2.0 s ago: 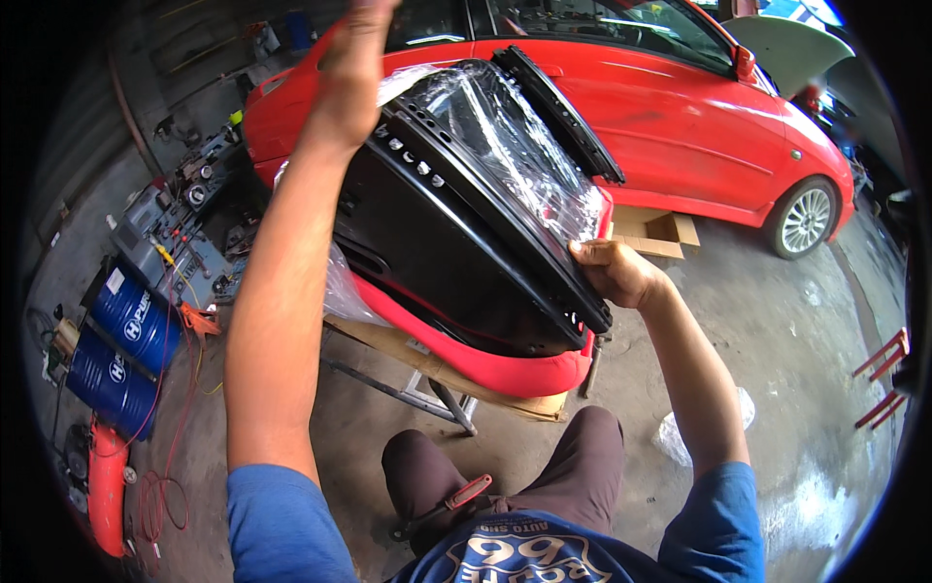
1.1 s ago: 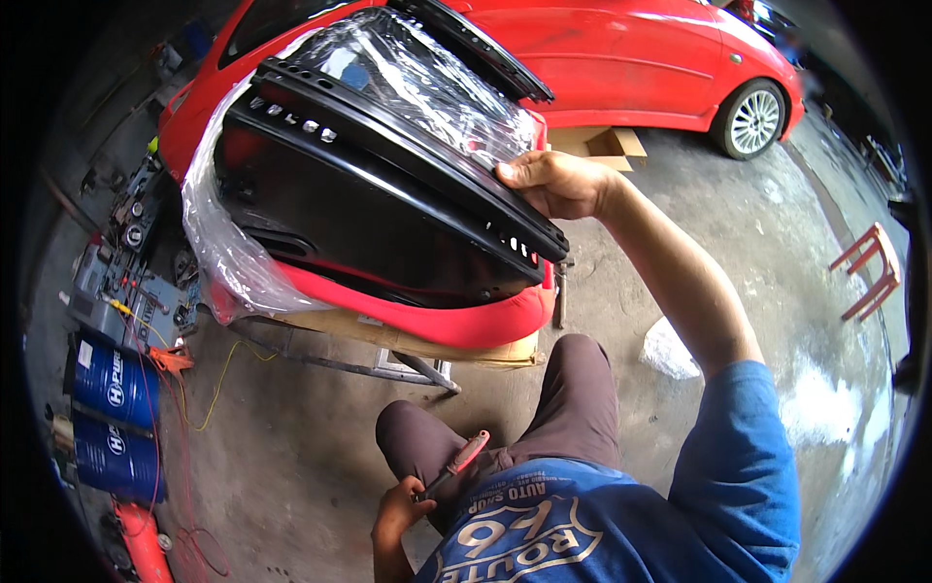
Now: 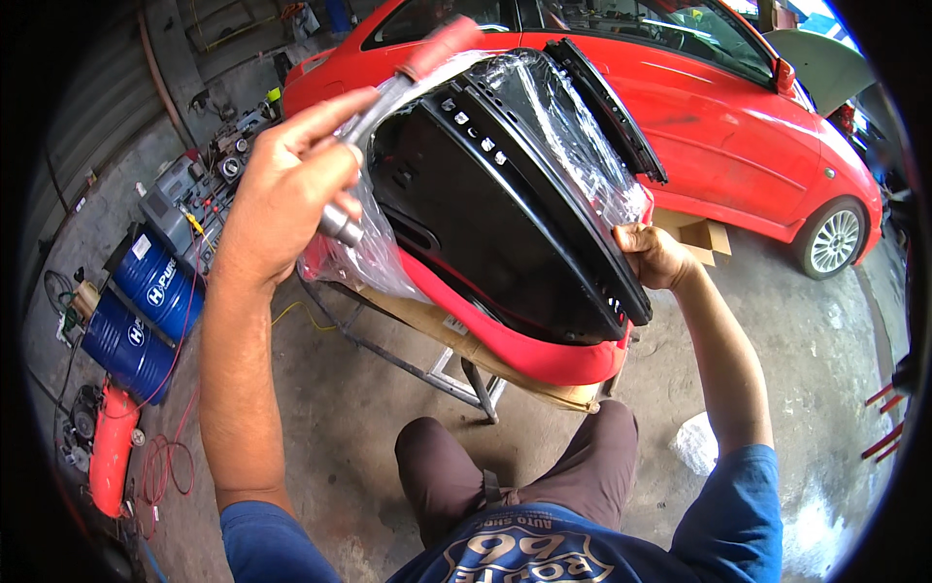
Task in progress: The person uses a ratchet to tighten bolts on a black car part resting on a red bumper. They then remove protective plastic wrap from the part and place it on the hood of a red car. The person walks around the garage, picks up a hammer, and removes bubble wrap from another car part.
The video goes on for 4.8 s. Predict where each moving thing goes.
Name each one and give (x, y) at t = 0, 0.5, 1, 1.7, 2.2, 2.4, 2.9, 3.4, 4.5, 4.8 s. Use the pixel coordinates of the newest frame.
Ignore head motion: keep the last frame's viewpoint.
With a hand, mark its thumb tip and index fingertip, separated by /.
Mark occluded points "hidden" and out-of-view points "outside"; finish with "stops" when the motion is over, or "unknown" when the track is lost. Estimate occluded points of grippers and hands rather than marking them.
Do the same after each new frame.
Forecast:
ratchet wrench with red handle: (387, 99) (407, 121) (479, 138) (561, 410) (625, 393) (613, 384) (609, 364) (612, 368) (549, 471) (528, 459)
left hand: (353, 159)/(379, 112) (364, 161)/(382, 114) (347, 184)/(367, 131) (518, 448)/(527, 430) (607, 415)/(612, 409) (603, 415)/(609, 402) (587, 400)/(594, 389) (596, 403)/(602, 385) (509, 493)/(528, 473) (484, 478)/(502, 472)
right hand: (619, 227)/(597, 242) (621, 225)/(596, 239) (610, 223)/(580, 235) (610, 225)/(579, 236) (607, 232)/(578, 237) (611, 229)/(579, 235) (606, 230)/(578, 238) (609, 231)/(579, 238) (613, 225)/(589, 241) (626, 224)/(601, 240)

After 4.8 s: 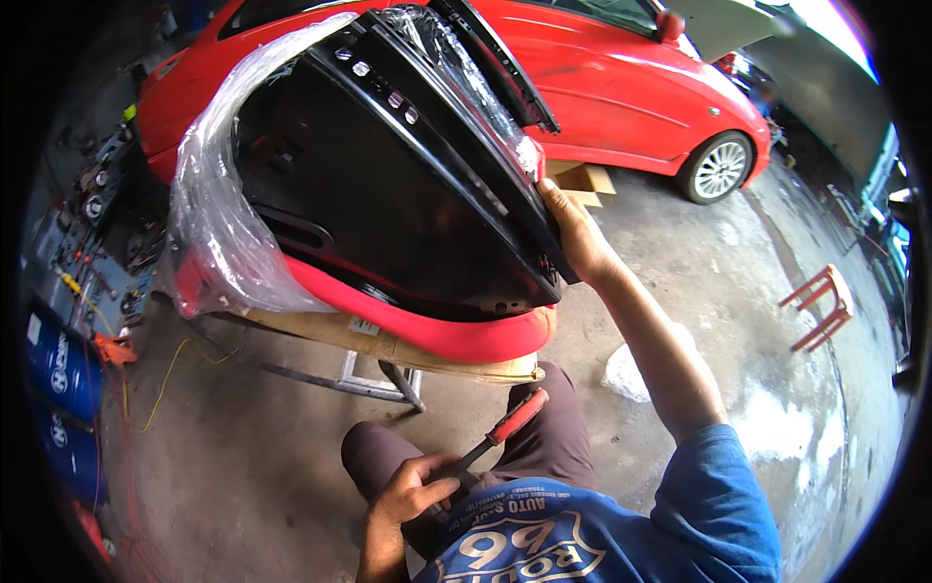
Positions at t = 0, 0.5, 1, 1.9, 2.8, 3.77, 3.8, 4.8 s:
ratchet wrench with red handle: (485, 445) (485, 443) (541, 399) (667, 369) (558, 50) (643, 153) (637, 155) (596, 138)
left hand: (455, 482)/(468, 469) (455, 464)/(469, 458) (529, 436)/(528, 432) (692, 389)/(678, 407) (628, 49)/(590, 73) (648, 140)/(648, 146) (639, 139)/(641, 144) (595, 123)/(599, 127)
right hand: (544, 180)/(511, 200) (557, 177)/(528, 202) (531, 197)/(518, 232) (597, 275)/(563, 254) (547, 57)/(533, 67) (487, 49)/(433, 8) (487, 49)/(433, 7) (489, 57)/(429, 12)

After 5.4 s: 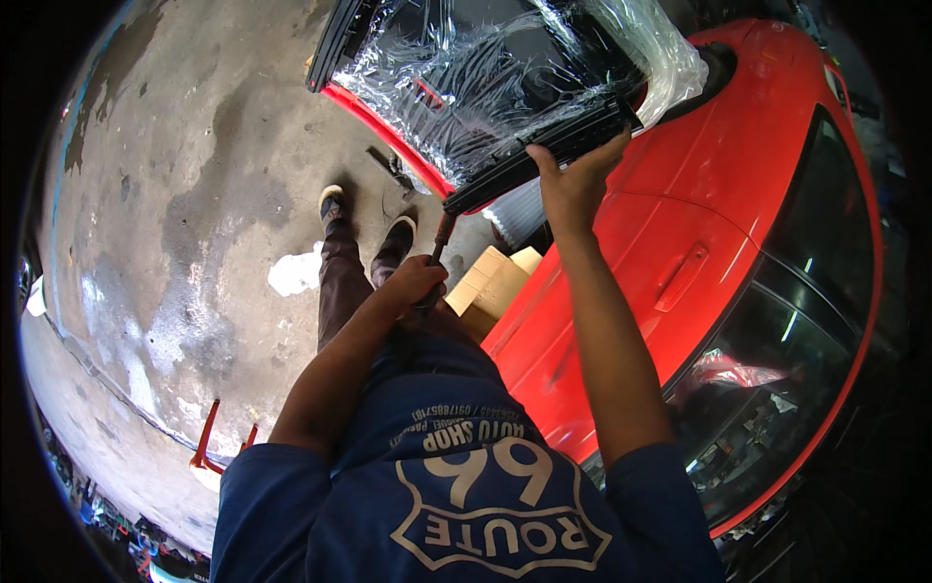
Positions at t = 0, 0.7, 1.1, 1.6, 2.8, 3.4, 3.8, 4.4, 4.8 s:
ratchet wrench with red handle: (437, 252) (432, 250) (342, 241) (264, 331) (257, 324) (330, 326) (355, 354) (356, 344) (371, 355)
left hand: (444, 275)/(442, 273) (439, 277)/(439, 279) (350, 266)/(340, 266) (273, 341)/(269, 349) (271, 332)/(271, 341) (345, 338)/(339, 343) (370, 359)/(364, 362) (372, 366)/(365, 367) (390, 368)/(382, 369)
right hand: (532, 148)/(631, 128) (533, 147)/(629, 131) (539, 147)/(631, 131) (596, 101)/(651, 94) (630, 78)/(613, 103) (599, 97)/(604, 108) (570, 121)/(600, 93) (572, 120)/(605, 93) (585, 120)/(631, 91)

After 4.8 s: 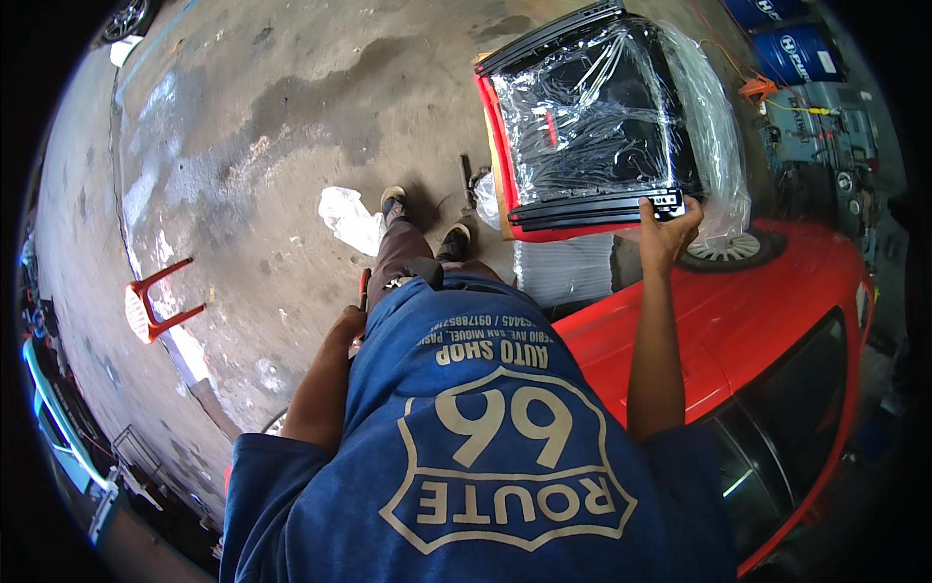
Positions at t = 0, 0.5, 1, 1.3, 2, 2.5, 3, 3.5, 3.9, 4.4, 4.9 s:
ratchet wrench with red handle: (363, 299) (347, 294) (332, 320) (371, 305) (483, 245) (482, 247) (464, 249) (465, 246) (463, 251) (481, 250) (489, 247)
left hand: (371, 319)/(361, 318) (356, 309)/(351, 319) (342, 329)/(342, 340) (383, 316)/(384, 327) (487, 261)/(482, 262) (488, 264)/(485, 265) (467, 271)/(464, 272) (469, 269)/(465, 269) (468, 274)/(464, 273) (483, 272)/(480, 269) (486, 272)/(484, 269)
right hand: (648, 202)/(689, 199) (584, 182)/(597, 183) (555, 204)/(578, 198) (555, 199)/(571, 196) (559, 191)/(568, 187) (553, 198)/(570, 202) (547, 204)/(567, 202) (546, 203)/(562, 199) (548, 203)/(565, 201) (548, 190)/(569, 199) (568, 155)/(580, 166)

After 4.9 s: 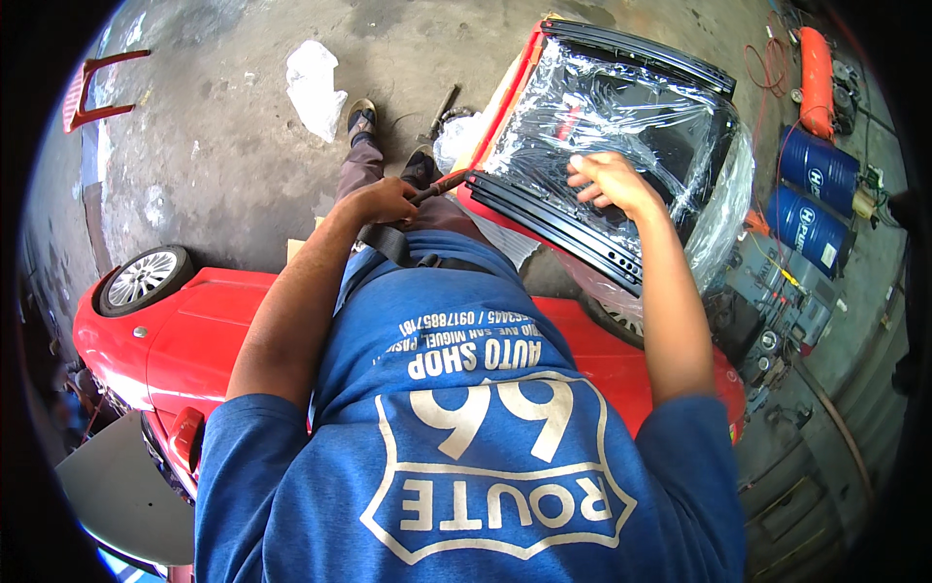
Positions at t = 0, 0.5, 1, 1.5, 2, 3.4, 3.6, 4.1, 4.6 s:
ratchet wrench with red handle: (428, 192) (408, 183) (403, 180) (403, 181) (405, 180) (419, 182) (435, 184) (433, 191) (423, 187)
left hand: (411, 216)/(410, 210) (399, 208)/(394, 203) (397, 204)/(392, 202) (397, 204)/(391, 204) (398, 203)/(394, 201) (417, 205)/(410, 205) (427, 201)/(424, 205) stops
right hand: (572, 160)/(573, 176) (566, 208)/(571, 213) (565, 199)/(570, 214) (541, 189)/(547, 208) (531, 181)/(539, 199) (519, 179)/(535, 184) stops

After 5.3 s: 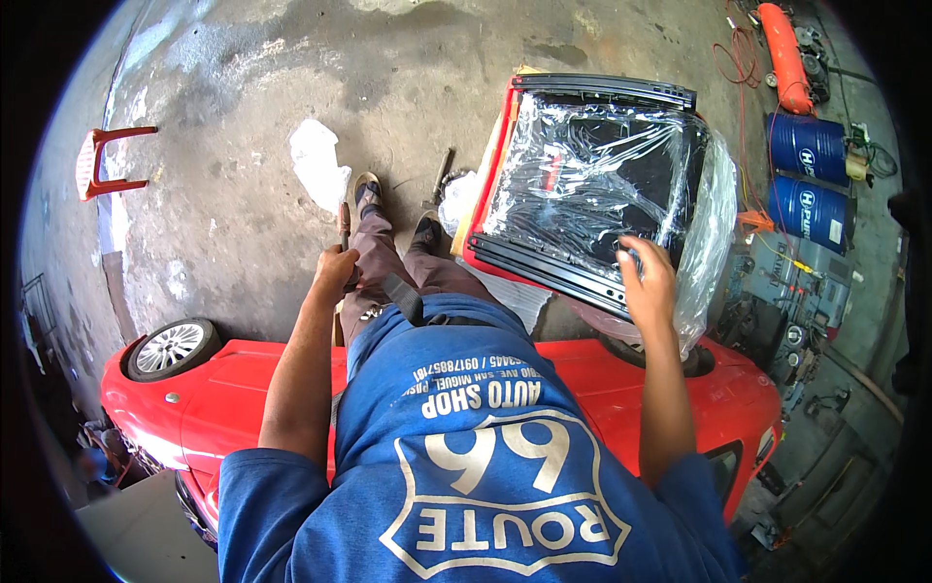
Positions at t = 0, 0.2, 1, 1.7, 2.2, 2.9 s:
ratchet wrench with red handle: (344, 238) (343, 248) (625, 318) (391, 220) (325, 176) (266, 138)
left hand: (356, 252)/(356, 257) (350, 256)/(351, 259) (594, 333)/(616, 312) (382, 250)/(380, 232) (262, 290)/(248, 294) (256, 178)/(248, 176)
right hand: (625, 254)/(628, 241) (666, 295)/(673, 285) (595, 303)/(662, 288) (618, 309)/(650, 296) (620, 290)/(653, 293) (623, 288)/(655, 294)

